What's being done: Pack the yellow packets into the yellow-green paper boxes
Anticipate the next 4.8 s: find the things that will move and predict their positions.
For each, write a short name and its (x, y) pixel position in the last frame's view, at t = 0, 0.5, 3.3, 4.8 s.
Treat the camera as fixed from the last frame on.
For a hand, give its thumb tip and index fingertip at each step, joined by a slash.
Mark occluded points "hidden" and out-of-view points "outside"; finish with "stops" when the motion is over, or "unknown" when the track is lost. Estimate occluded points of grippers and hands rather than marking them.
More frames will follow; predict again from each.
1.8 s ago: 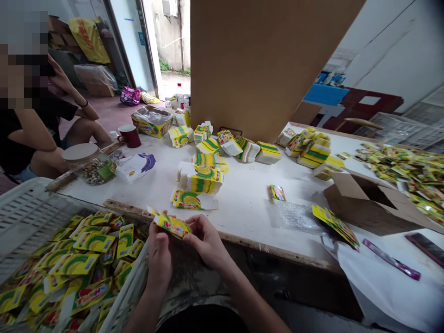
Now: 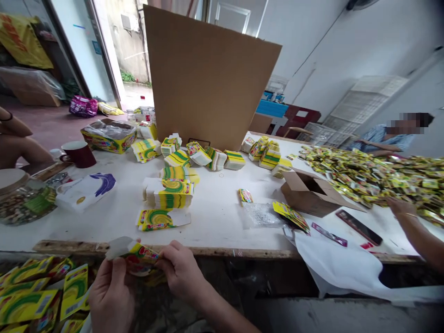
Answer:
yellow-green paper box: (139, 255) (139, 276) (148, 256) hidden
yellow-green paper box: (160, 219) (160, 219) (160, 219) (147, 251)
left hand: (127, 252)/(126, 250) (142, 282)/(134, 241) (158, 268)/(136, 250) (132, 253)/(137, 243)
right hand: (157, 265)/(157, 271) (174, 255)/(162, 252) (171, 241)/(172, 221) (159, 260)/(162, 252)

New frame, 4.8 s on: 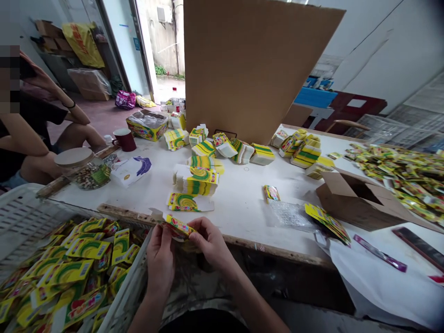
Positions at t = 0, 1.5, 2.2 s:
yellow-green paper box: (177, 226) (198, 233) (193, 238)
left hand: (166, 225)/(169, 218) (196, 248)/(190, 226) (186, 247)/(188, 226)
right hand: (186, 235)/(188, 230) (207, 230)/(203, 209) (197, 250)/(186, 230)

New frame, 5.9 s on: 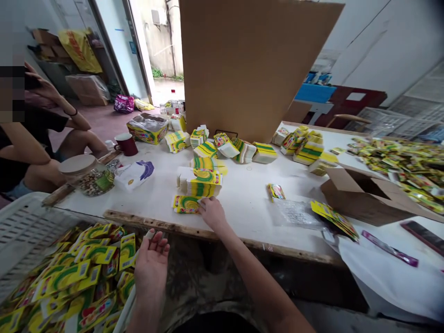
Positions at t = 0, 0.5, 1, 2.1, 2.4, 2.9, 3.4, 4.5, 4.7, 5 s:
yellow-green paper box: (188, 203) (189, 203) (175, 228) (185, 237) (195, 241) (204, 246) (200, 239) (126, 245) (104, 266) (104, 266)
yellow-green paper box: hidden hidden (192, 204) (192, 204) (192, 204) (192, 204) (192, 204) (192, 204) (189, 205) (184, 212)
left hand: (147, 238)/(153, 231) (165, 239)/(167, 234) (163, 232)/(171, 219) (173, 243)/(161, 213) (203, 258)/(197, 227) (209, 258)/(202, 232) (204, 253)/(194, 228) (120, 248)/(146, 231) (145, 237)/(157, 231) (165, 236)/(169, 224)
right hand: (200, 207)/(201, 203) (198, 212)/(200, 205) (189, 240)/(196, 235) (206, 236)/(196, 235) (204, 246)/(204, 219) (207, 237)/(200, 217) (208, 247)/(199, 232) (199, 210)/(201, 204) (199, 212)/(200, 207) (198, 227)/(200, 224)

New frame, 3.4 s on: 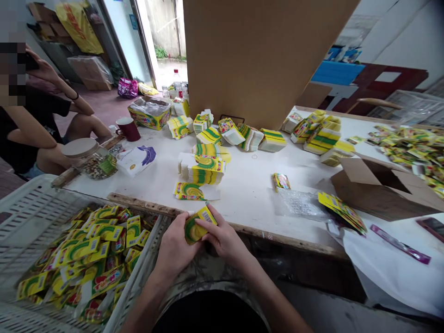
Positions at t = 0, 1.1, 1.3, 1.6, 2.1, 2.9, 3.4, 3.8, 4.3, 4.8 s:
yellow-green paper box: (199, 225) (128, 226) (108, 244) stops
yellow-green paper box: (192, 191) (192, 191) (188, 191) (180, 197) (181, 214) (193, 219) (203, 217) (200, 232) (201, 227) (147, 219)
left hand: (203, 238)/(193, 214) (121, 229)/(146, 215) (146, 220)/(158, 215) (163, 220)/(169, 209) unknown
right hand: (206, 232)/(198, 218) (199, 197)/(202, 191) (200, 199)/(201, 194) (197, 213)/(200, 210) (192, 228)/(194, 221) (213, 211)/(217, 192) (201, 227)/(202, 201) (202, 240)/(197, 211) (202, 241)/(203, 206) (197, 199)/(198, 192)

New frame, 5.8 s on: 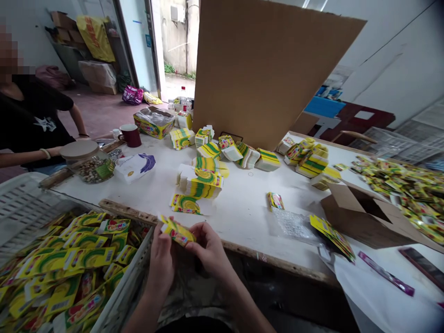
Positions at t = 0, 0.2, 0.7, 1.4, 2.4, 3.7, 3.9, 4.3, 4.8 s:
yellow-green paper box: (178, 231) (185, 231) (195, 241) (198, 236) (189, 238) (42, 287) stops
yellow-green paper box: (187, 204) (187, 204) (187, 204) (187, 204) (187, 204) (178, 228) (186, 225) (190, 236) (193, 243)
left hand: (166, 231)/(174, 223) (174, 228)/(175, 222) (203, 252)/(190, 222) (197, 251)/(191, 224) (194, 249)/(184, 229) (174, 228)/(173, 222) (165, 225)/(168, 212) (199, 252)/(191, 221) (199, 254)/(195, 232)
right hand: (184, 245)/(190, 236) (203, 231)/(200, 233) (210, 236)/(220, 208) (206, 235)/(200, 215) (200, 227)/(194, 217) (186, 241)/(188, 234) (205, 227)/(199, 227) (199, 244)/(205, 215) (193, 246)/(192, 217)

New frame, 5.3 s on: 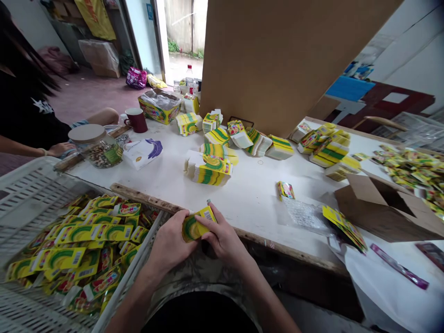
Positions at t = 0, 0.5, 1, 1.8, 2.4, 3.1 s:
yellow-green paper box: (198, 224) (207, 225) (209, 227) (191, 219) hidden hidden
stack of flat yellow-green boxes: (208, 169) (208, 169) (208, 169) (208, 169) (207, 171) (202, 188)
left hand: (199, 235)/(193, 216) (197, 235)/(201, 216) (206, 234)/(198, 217) (193, 226)/(179, 212) (169, 200)/(178, 196) (200, 178)/(194, 170)
right hand: (203, 233)/(198, 217) (209, 228)/(209, 211) (214, 217)/(217, 200) (204, 210)/(208, 191) (216, 168)/(219, 162) (215, 177)/(207, 168)

